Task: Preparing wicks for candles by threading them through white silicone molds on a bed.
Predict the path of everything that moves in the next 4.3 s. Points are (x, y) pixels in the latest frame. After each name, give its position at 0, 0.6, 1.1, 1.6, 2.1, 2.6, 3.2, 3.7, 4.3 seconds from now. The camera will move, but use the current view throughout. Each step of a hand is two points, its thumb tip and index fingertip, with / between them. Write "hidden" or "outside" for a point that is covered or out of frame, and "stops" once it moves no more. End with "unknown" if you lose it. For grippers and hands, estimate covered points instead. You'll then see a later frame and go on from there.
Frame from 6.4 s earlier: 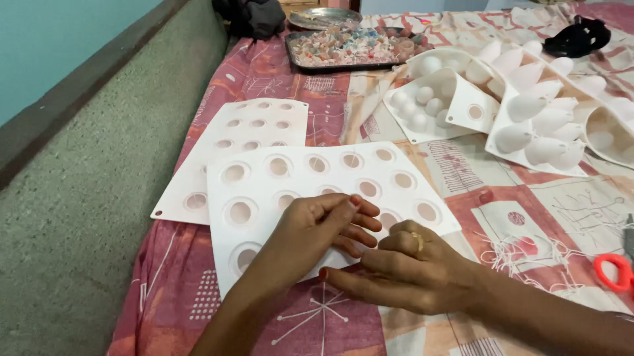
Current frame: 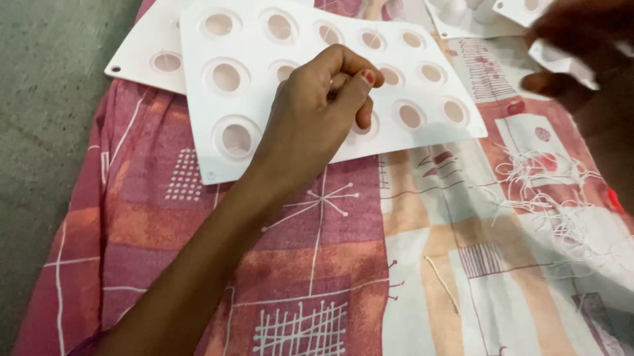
long metal needle: hidden hidden hidden hidden hidden hidden (392, 145) (393, 132) (386, 134)
short white wick string: hidden (506, 185) (491, 217) (461, 183) (407, 161) (397, 168) (395, 164) (395, 155) (394, 162)
small clump of white wick strands: hidden hidden (512, 217) (459, 201) (399, 182) (387, 174) (393, 175) (417, 185) (431, 181)
left hand: (368, 79)/(378, 86) (364, 113)/(370, 124) (369, 118)/(375, 133) (379, 122)/(394, 124) (381, 147)/(388, 144) (390, 152)/(394, 139) (392, 152)/(392, 137) (393, 142)/(388, 139) (391, 142)/(386, 140)

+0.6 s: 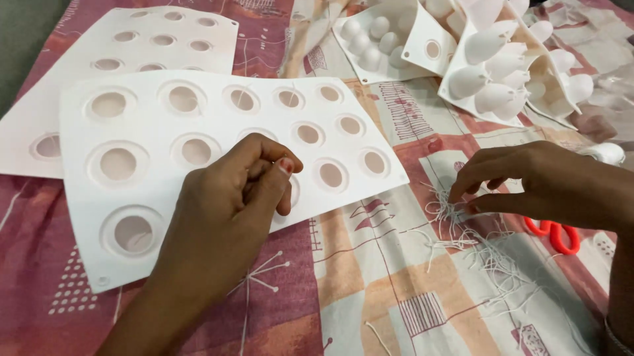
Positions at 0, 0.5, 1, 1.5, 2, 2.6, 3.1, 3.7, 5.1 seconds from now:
long metal needle: hidden hidden hidden hidden hidden (314, 204) (314, 189) (308, 192) hidden
short white wick string: (441, 213) (431, 247) (392, 227) (341, 206) (331, 215) (327, 214) (322, 210) (322, 217) (357, 233)
small clump of white wick strands: hidden (448, 247) (395, 241) (332, 233) (316, 231) (322, 231) (343, 243) (358, 235) hidden
left hand: (283, 172)/(293, 180) (290, 176)/(300, 188) (297, 184)/(315, 181) (305, 206)/(313, 199) (313, 210)/(317, 194) (314, 212)/(313, 195) (315, 201)/(311, 196) (314, 200)/(309, 197) (288, 195)/(314, 197)
right hand: (471, 212)/(453, 196) (425, 237)/(416, 221) (410, 240)/(399, 233) (351, 189)/(342, 188) (347, 204)/(332, 211) (343, 214)/(331, 213) (430, 230)/(420, 229) (383, 248)/(368, 232) (354, 203)/(343, 205)

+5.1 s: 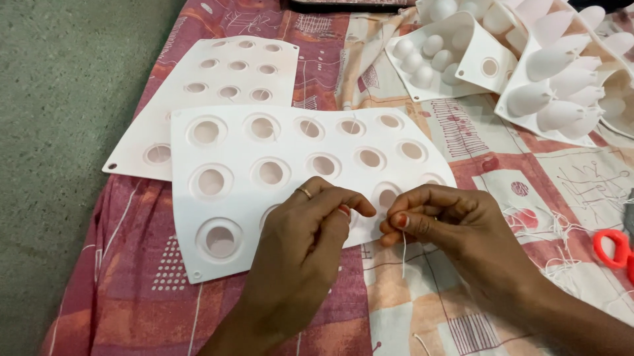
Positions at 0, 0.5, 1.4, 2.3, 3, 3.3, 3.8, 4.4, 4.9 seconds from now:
short white wick string: (404, 247) (414, 233) (412, 232) (411, 235) (409, 235) (415, 235) (429, 247) (420, 234) (411, 227)
left hand: (343, 210)/(366, 212) (374, 233)/(380, 220) (375, 230)/(376, 220) (377, 233)/(376, 227) stops
right hand: (402, 218)/(391, 220) (411, 206)/(401, 224) (406, 207)/(390, 211) (404, 212)/(388, 213) (403, 214)/(388, 214) (415, 212)/(400, 220) (423, 215)/(417, 237) (414, 204)/(402, 230) (415, 213)/(398, 211)

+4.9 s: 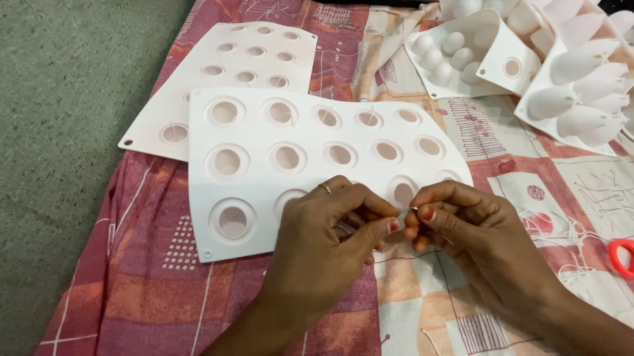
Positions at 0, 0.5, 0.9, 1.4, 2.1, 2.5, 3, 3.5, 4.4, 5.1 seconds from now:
long metal needle: (400, 213) (400, 216) (400, 216) (399, 217) (401, 219) stops
short white wick string: (426, 225) (440, 233) (436, 240) (427, 238) (424, 238) (424, 238) (423, 237) (410, 227) (416, 222) (421, 216)
right hand: (431, 211)/(413, 209) (444, 215)/(431, 220) (431, 206)/(414, 219) (423, 215)/(407, 212) (422, 216)/(405, 213) (422, 217)/(404, 215) (422, 218)/(406, 215) (419, 228)/(409, 218) (419, 238)/(412, 214) (428, 220)/(417, 210)

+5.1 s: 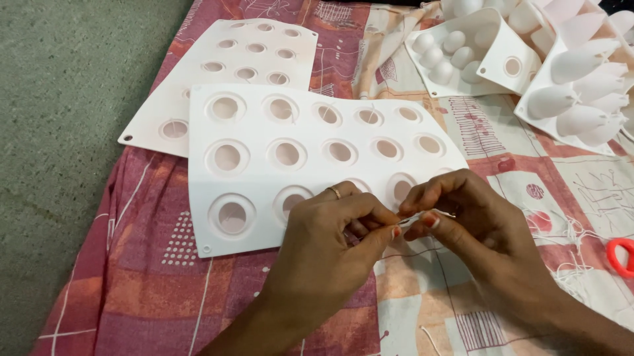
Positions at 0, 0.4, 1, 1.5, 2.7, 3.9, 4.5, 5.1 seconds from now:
white 15-cavity silicone mold: (319, 157) (319, 157) (319, 157) (312, 166) (301, 180) (302, 177) (308, 174) (328, 151)
long metal needle: (401, 222) (407, 220) (556, 105) (557, 102) (519, 162) (450, 173) (444, 177) (435, 130)
short white wick string: (424, 215) (423, 214) (592, 118) (596, 107) (571, 181) (485, 194) hidden hidden
left hand: (393, 231)/(394, 223) (405, 233)/(398, 217) (417, 259)/(419, 196) (421, 219)/(454, 158) (408, 153)/(385, 165) (404, 165)/(397, 158) (406, 169)/(401, 149) (415, 173)/(425, 159)
right hand: (430, 219)/(420, 209) (424, 223)/(416, 214) outside outside (626, 168)/outside (485, 209)/(505, 190) (463, 209)/(478, 193) (512, 192)/(531, 156)

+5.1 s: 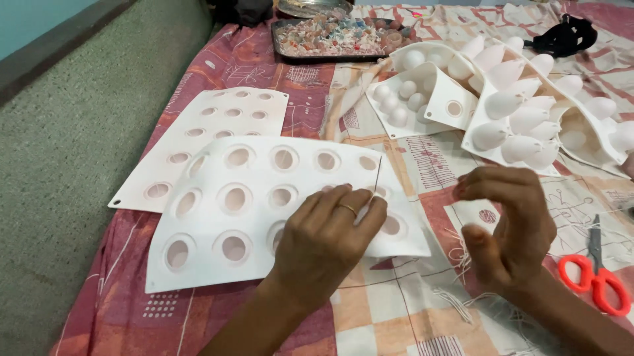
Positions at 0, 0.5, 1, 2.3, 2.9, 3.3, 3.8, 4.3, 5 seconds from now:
white 15-cavity silicone mold: (280, 208) (294, 210) (296, 217) stops
short white wick string: hidden hidden hidden (394, 231) (373, 225) (374, 221) (391, 241) (401, 248) (386, 242)
left hand: (368, 213)/(372, 200) (399, 267)/(385, 243) (378, 237)/(374, 194) (377, 255)/(373, 242) (377, 241)/(363, 248) (376, 239)/(364, 241) (378, 282)/(370, 255) (383, 284)/(371, 251) (381, 277)/(374, 246)
right hand: (445, 223)/(454, 192) (398, 223)/(386, 199) (405, 205)/(391, 197) (388, 239)/(397, 228) (387, 232)/(378, 220) (386, 226)/(377, 216) (399, 240)/(391, 230) (396, 257)/(385, 245) (391, 247)/(388, 230)

